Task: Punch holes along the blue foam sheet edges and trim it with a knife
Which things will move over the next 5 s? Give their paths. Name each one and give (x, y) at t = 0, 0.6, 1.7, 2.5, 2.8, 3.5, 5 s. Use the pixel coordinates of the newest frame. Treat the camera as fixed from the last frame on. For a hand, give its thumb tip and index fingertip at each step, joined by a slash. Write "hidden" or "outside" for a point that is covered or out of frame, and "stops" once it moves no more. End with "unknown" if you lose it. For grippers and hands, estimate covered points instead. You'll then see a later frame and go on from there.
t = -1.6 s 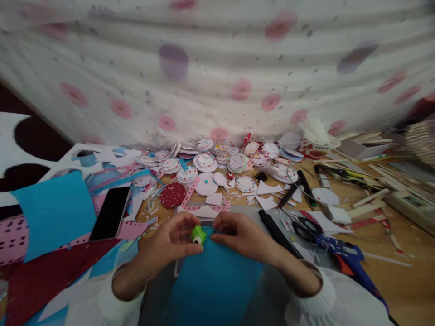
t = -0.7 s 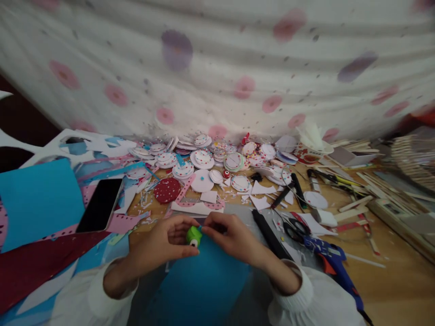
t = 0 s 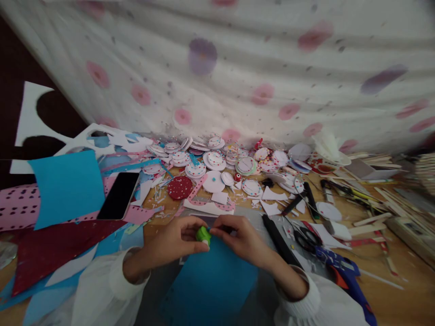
blue foam sheet with punched edges: (209, 281) (210, 284) (214, 276) (213, 276) (216, 274) (214, 282) (227, 278)
small green hole punch: (203, 235) (210, 233) (210, 232) (212, 232) (213, 232) (216, 237) (212, 227)
left hand: (209, 249)/(208, 230) (212, 240)/(216, 229) (216, 245)/(216, 229) (220, 240)/(215, 235) (220, 242)/(219, 234) (220, 248)/(224, 239) (218, 241)/(222, 227)
right hand: (211, 230)/(212, 237) (210, 249)/(205, 225) (229, 231)/(231, 241) (232, 234)/(231, 240) (233, 235)/(231, 239) (213, 258)/(209, 233) (230, 241)/(217, 221)

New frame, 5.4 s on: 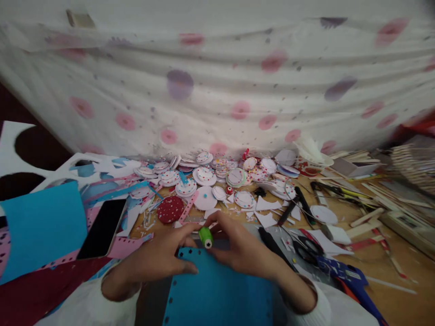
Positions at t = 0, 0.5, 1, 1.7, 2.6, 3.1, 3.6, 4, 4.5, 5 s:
blue foam sheet with punched edges: (217, 292) (207, 292) (211, 297) (209, 297) (211, 299) (206, 296) (202, 302) (203, 306) (204, 304) (197, 300)
small green hole punch: (206, 237) (219, 224) (211, 243) (211, 245) (209, 247) (208, 250) (206, 249) (205, 251) (205, 248) (208, 250)
left hand: (197, 272)/(206, 227) (193, 255)/(197, 255) (198, 257)/(198, 259) (197, 256)/(195, 258) (199, 248)/(200, 249) unknown
right hand: (212, 249)/(206, 232) (216, 237)/(217, 217) (211, 266)/(212, 238) (214, 260)/(204, 239) (211, 265)/(202, 241) (205, 272)/(202, 251) (200, 269)/(198, 249) (202, 265)/(198, 254) (205, 264)/(198, 248) (206, 265)/(206, 255)

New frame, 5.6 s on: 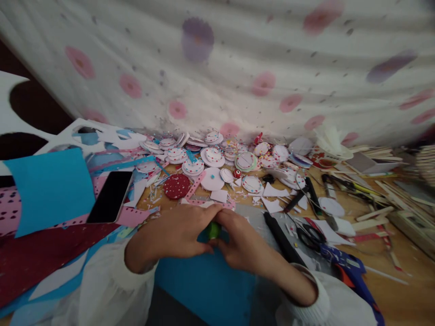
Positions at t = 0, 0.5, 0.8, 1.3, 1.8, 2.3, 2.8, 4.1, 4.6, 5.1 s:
blue foam sheet with punched edges: (205, 276) (204, 277) (200, 276) (197, 275) (199, 266) (224, 271) (230, 273) (225, 267) (230, 226) (229, 243)
small green hole punch: (213, 231) (211, 231) (213, 232) (218, 236) (225, 217) (231, 220) (231, 217) (230, 220) (254, 198) (251, 202)
left hand: (212, 246)/(225, 210) (212, 248)/(222, 215) (193, 234)/(212, 218) (192, 236)/(196, 236) (195, 225)/(194, 226) (200, 222)/(209, 227) (200, 227)/(209, 230) (199, 221)/(201, 227) (193, 216)/(196, 225) unknown
right hand: (217, 240)/(204, 224) (213, 241)/(201, 227) (211, 248)/(206, 231) (216, 251)/(211, 237) (222, 228)/(220, 220) (233, 233)/(227, 221) (232, 232)/(224, 219) (237, 228)/(224, 222) (254, 206)/(245, 194) (249, 211)/(242, 197)

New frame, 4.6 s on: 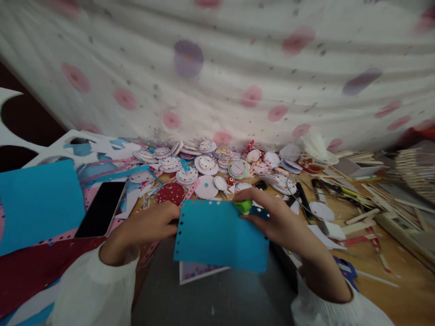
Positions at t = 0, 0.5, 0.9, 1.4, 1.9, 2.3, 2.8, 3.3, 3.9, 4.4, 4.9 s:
blue foam sheet with punched edges: (222, 235) (221, 253) (197, 276) (193, 286) (204, 281) (203, 285) (194, 296) (205, 320) outside (199, 317) (200, 311)
small green hole punch: (244, 206) (242, 211) (230, 225) (229, 255) (220, 235) (217, 241) (216, 248) (216, 255) (209, 260) (219, 258) (222, 254)
right hand: (245, 215)/(235, 203) (240, 220)/(233, 206) (228, 238)/(226, 225) (232, 276)/(227, 259) (220, 253)/(218, 237) (218, 259)/(213, 240) (214, 265)/(210, 247) (217, 275)/(203, 257) (211, 279)/(201, 260) (221, 277)/(211, 256) (225, 265)/(218, 253)

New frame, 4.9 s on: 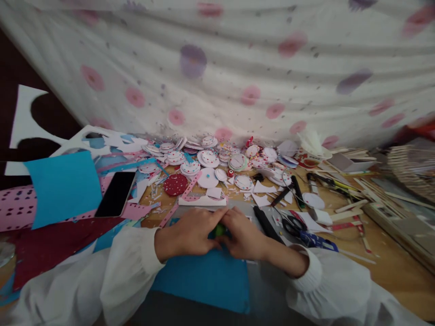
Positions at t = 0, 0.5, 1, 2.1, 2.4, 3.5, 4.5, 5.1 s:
blue foam sheet with punched edges: (201, 272) (198, 270) (183, 267) (191, 234) (204, 287) (209, 276) (206, 272) (211, 271)
small green hole punch: (220, 232) (222, 230) (232, 224) (259, 228) (253, 236) (250, 221) stops
left hand: (219, 246)/(228, 208) (199, 236)/(215, 217) (194, 238)/(190, 240) (178, 222)/(177, 226) (207, 248)/(206, 251) (190, 254)/(201, 242) (200, 273)/(202, 244) (200, 274)/(199, 245)
right hand: (223, 239)/(217, 230) (221, 243)/(212, 225) (227, 233)/(222, 221) (245, 223)/(244, 210) (245, 233)/(242, 222) (239, 260)/(225, 248) (213, 278)/(205, 247) (229, 281)/(219, 253)

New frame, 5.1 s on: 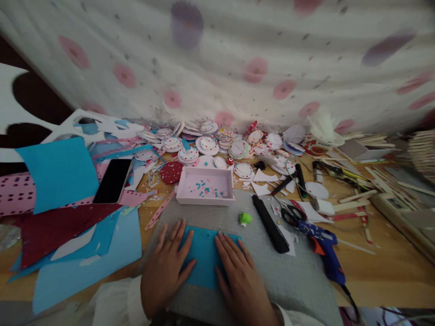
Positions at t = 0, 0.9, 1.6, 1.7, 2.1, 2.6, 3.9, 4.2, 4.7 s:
blue foam sheet with punched edges: (204, 257) (204, 257) (198, 252) (197, 250) (196, 249) (194, 249) (176, 236) (178, 240) (178, 239)
black utility knife: (270, 225) (270, 225) (270, 225) (270, 225) (264, 219) (260, 259) (232, 271) (235, 271) (238, 271)
left hand: (194, 259)/(194, 232) (200, 257)/(200, 227) (183, 249)/(191, 219) (176, 242)/(189, 217) (188, 223)/(192, 201) (205, 228)/(212, 228) (201, 230)/(188, 200) (205, 237)/(192, 204) (208, 242)/(192, 206)
right hand: (221, 266)/(213, 240) (220, 261)/(217, 233) (234, 231)/(229, 211) (240, 226)/(235, 209) (264, 222)/(264, 214) (264, 277)/(256, 254) (254, 287)/(234, 266) (244, 286)/(234, 264) (251, 284)/(235, 265)

